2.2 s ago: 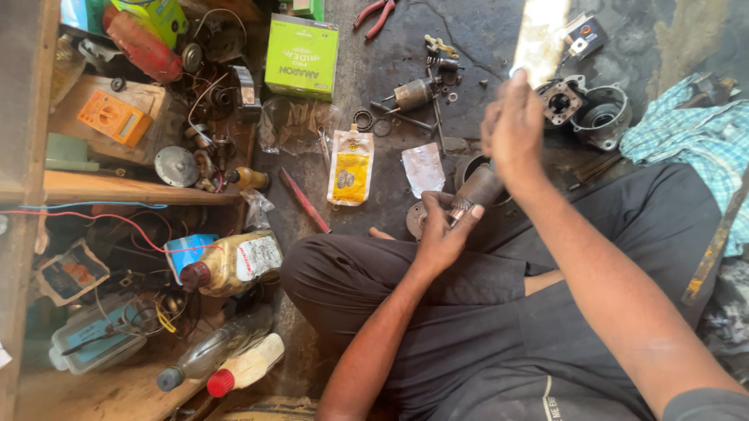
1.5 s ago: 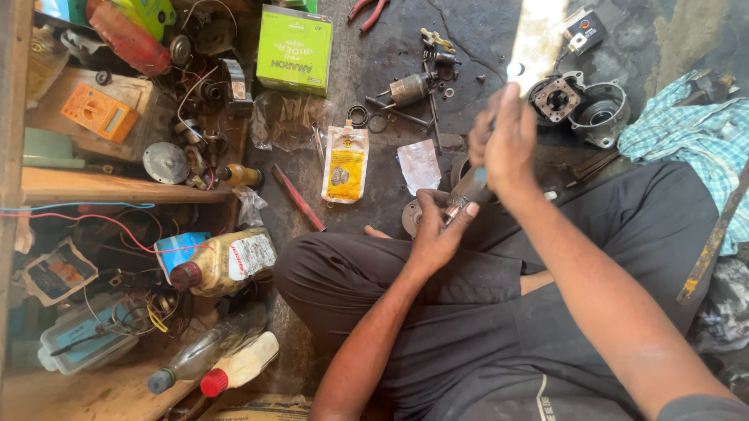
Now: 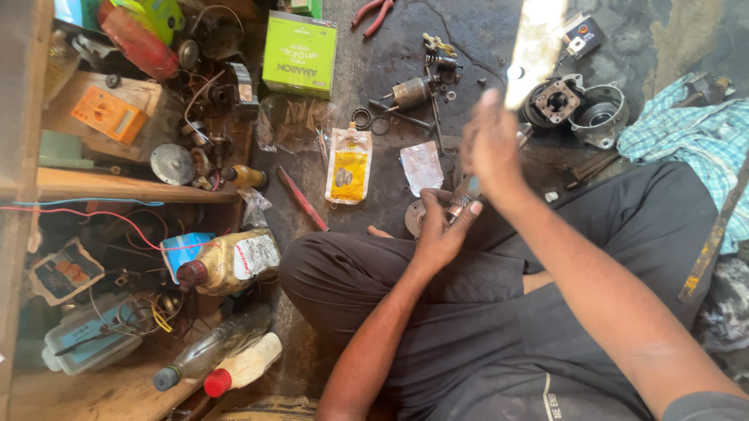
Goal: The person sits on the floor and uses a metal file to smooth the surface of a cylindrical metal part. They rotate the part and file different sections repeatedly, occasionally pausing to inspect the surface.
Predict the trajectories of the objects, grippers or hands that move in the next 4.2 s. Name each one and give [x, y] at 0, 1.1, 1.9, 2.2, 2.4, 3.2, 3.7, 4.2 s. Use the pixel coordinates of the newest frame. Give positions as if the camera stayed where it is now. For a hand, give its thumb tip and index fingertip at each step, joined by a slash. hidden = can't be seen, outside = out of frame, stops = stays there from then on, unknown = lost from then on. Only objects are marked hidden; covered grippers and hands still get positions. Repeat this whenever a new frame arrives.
metal file with blue end: [497, 157] [499, 155] [499, 156] [502, 158] [502, 136] [508, 133] [501, 152] [505, 150]
left hand: [475, 205]/[448, 196] [475, 204]/[449, 195] [473, 203]/[449, 195] [474, 202]/[449, 195] [469, 201]/[449, 198] [466, 197]/[450, 199] [466, 193]/[451, 197] [463, 191]/[450, 197]
right hand: [498, 85]/[481, 120] [503, 90]/[484, 120] [513, 92]/[490, 119] [513, 91]/[491, 121] [515, 90]/[491, 119] [516, 89]/[494, 115] [524, 89]/[500, 117] [534, 89]/[507, 118]

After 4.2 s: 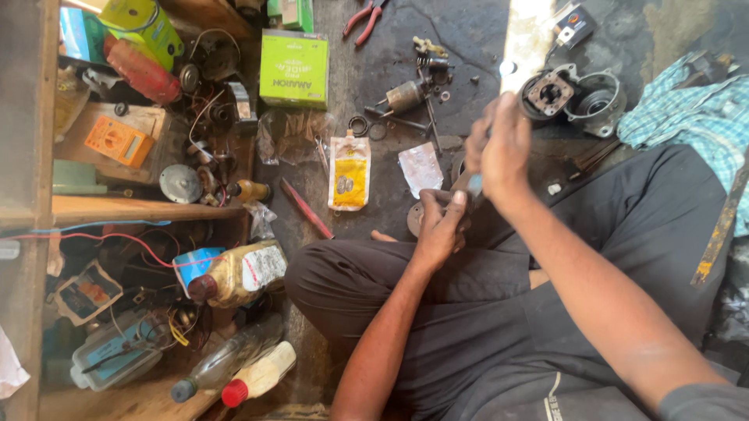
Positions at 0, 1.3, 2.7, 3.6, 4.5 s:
metal file with blue end: [496, 149] [501, 134] [495, 135] [504, 122] [488, 148]

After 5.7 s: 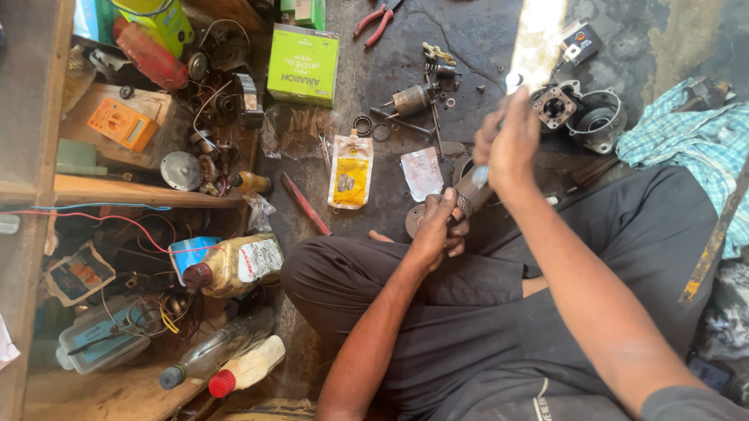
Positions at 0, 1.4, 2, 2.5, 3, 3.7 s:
metal file with blue end: [500, 140] [510, 146] [512, 140] [510, 149] [502, 161] [510, 151]
left hand: [449, 192]/[450, 206] [464, 199]/[453, 205] [461, 198]/[450, 204] stops
right hand: [524, 97]/[500, 121] [548, 105]/[516, 129] [545, 108]/[513, 131] [547, 106]/[516, 132] [546, 108]/[514, 132] [554, 107]/[521, 132]

